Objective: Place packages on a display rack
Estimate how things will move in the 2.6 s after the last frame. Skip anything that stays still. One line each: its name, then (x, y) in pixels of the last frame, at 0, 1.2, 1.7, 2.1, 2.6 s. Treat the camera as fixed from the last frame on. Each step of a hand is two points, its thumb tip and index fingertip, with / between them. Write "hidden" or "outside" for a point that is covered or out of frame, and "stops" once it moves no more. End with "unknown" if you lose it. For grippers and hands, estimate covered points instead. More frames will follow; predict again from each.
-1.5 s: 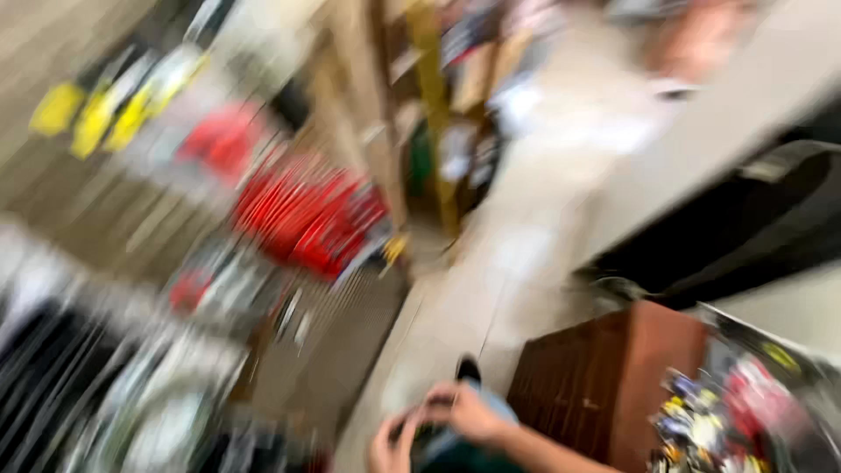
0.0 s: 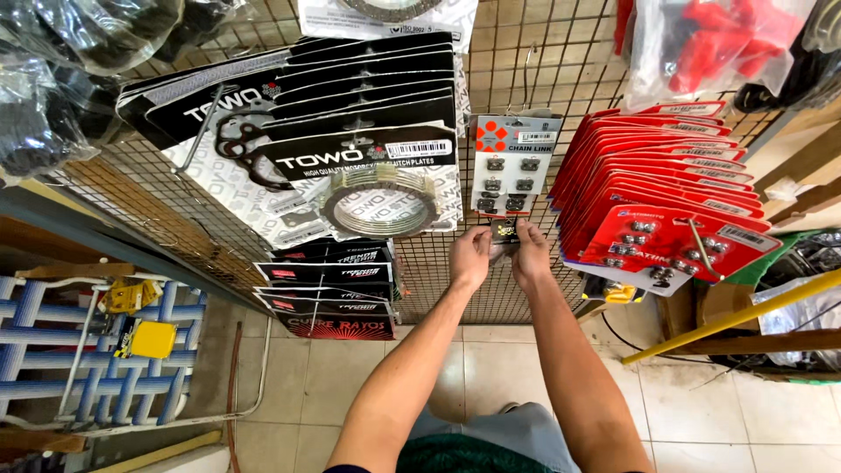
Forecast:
left hand: (490, 233)/(494, 231) (469, 248)/(464, 246) (472, 246)/(468, 247) (472, 248)/(470, 249) (480, 244)/(468, 250)
right hand: (522, 220)/(516, 228) (502, 222)/(527, 221) (508, 226)/(517, 226) (495, 227)/(503, 228) (551, 370)/(569, 378)

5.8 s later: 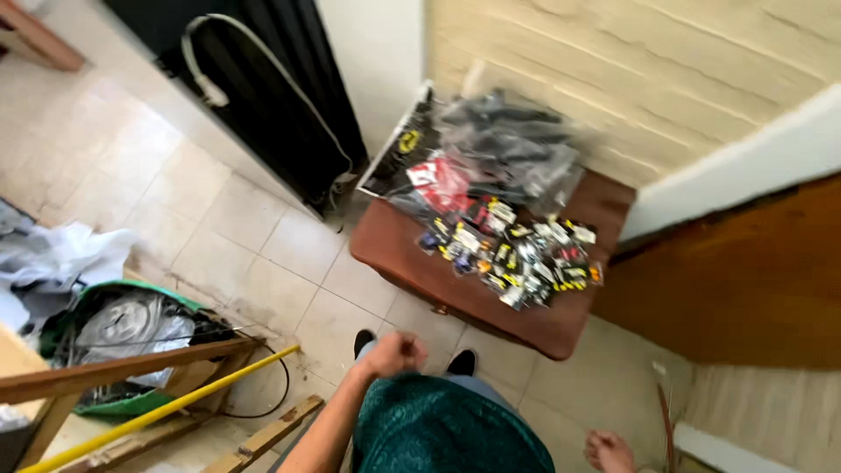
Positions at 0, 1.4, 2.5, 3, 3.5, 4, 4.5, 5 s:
small parts packet with black-and-yellow barcode header: hidden (501, 247) (532, 263) (524, 264) (509, 269) (516, 260) (504, 247) (447, 215)
left hand: (416, 362)/(422, 357) (502, 254)/(504, 222) (520, 260)/(526, 243) (515, 269)/(518, 250) (497, 276)/(504, 262) (502, 272)/(490, 266) (481, 259)/(483, 254) (423, 219)/(425, 225)
right hand: (587, 431)/(586, 443) (499, 269)/(504, 261) (523, 261)/(522, 258) (518, 271)/(526, 260) (503, 276)/(516, 269) (507, 272)/(511, 278) (494, 272)/(497, 269) (444, 237)/(445, 241)

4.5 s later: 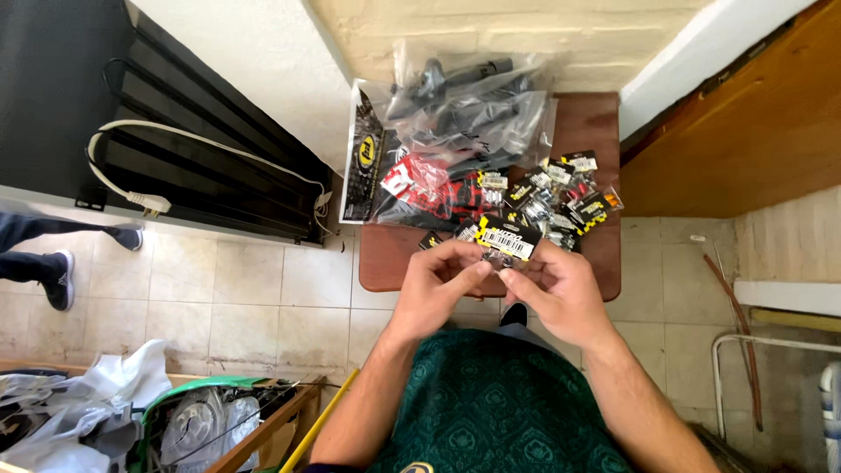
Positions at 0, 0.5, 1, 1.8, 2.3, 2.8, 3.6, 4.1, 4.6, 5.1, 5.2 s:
small parts packet with black-and-yellow barcode header: (505, 244) (432, 236) (444, 237) (527, 319) (510, 354) (458, 418) outside outside outside outside outside
left hand: (487, 267)/(486, 258) (410, 252)/(415, 256) (439, 252)/(431, 245) (530, 330)/(524, 334) (513, 362)/(509, 367) (464, 414)/(463, 437) outside outside outside outside outside
right hand: (506, 276)/(507, 271) (440, 260)/(442, 263) (446, 247)/(445, 245) (517, 320)/(520, 319) (500, 353)/(505, 351) (449, 411)/(453, 410) outside outside outside outside outside

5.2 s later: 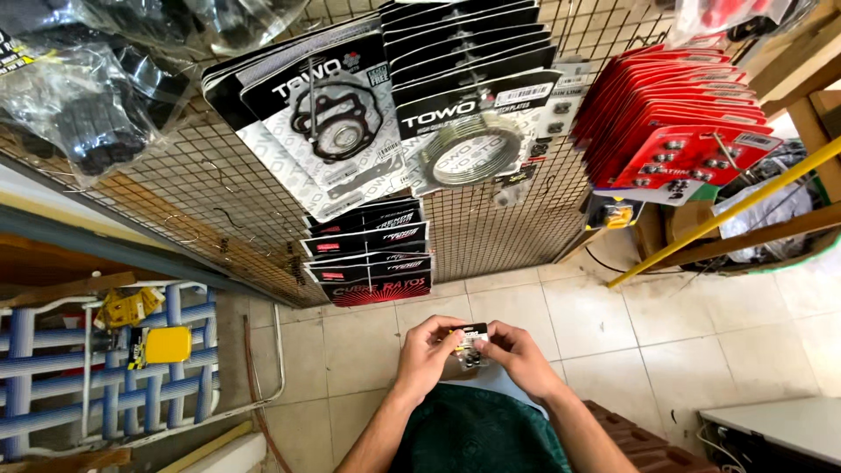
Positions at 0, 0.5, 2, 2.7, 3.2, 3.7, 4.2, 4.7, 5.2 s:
small parts packet with black-and-yellow barcode header: (469, 344) (530, 305) (479, 293) (454, 296) (494, 288) (473, 323) (459, 315) (446, 334) (458, 325)
metal S-hook: hidden hidden hidden hidden hidden hidden hidden (487, 209) outside
left hand: (462, 332)/(466, 326) (529, 293)/(528, 286) (477, 278)/(481, 275) (452, 285)/(453, 286) (490, 275)/(492, 276) (465, 314)/(467, 313) (454, 306)/(454, 307) (446, 323)/(445, 324) (457, 314)/(457, 311)
right hand: (475, 342)/(487, 351) (532, 306)/(537, 307) (483, 289)/(492, 295) (476, 270)/(475, 280) (496, 279)/(503, 285) (441, 197)/(452, 205) (457, 199)/(452, 205) (484, 208)/(475, 200) outside

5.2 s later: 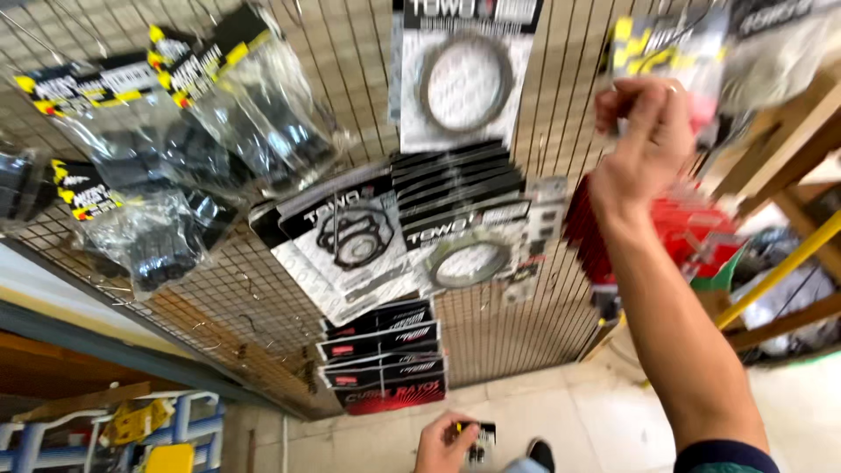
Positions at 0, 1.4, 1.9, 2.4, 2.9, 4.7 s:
small parts packet with black-and-yellow barcode header: (478, 440) (527, 392) (587, 141) (531, 44) (535, 44) (562, 48)
metal S-hook: (668, 92) outside outside outside outside hidden
left hand: (476, 427)/(476, 423) (531, 376)/(528, 374) (614, 90)/(607, 87) (561, 31)/(561, 28) (558, 32)/(572, 28) (552, 445)/(555, 451)
right hand: (655, 88)/(622, 88) (609, 26)/outside (638, 73)/(634, 63) outside outside (555, 433)/(554, 446)

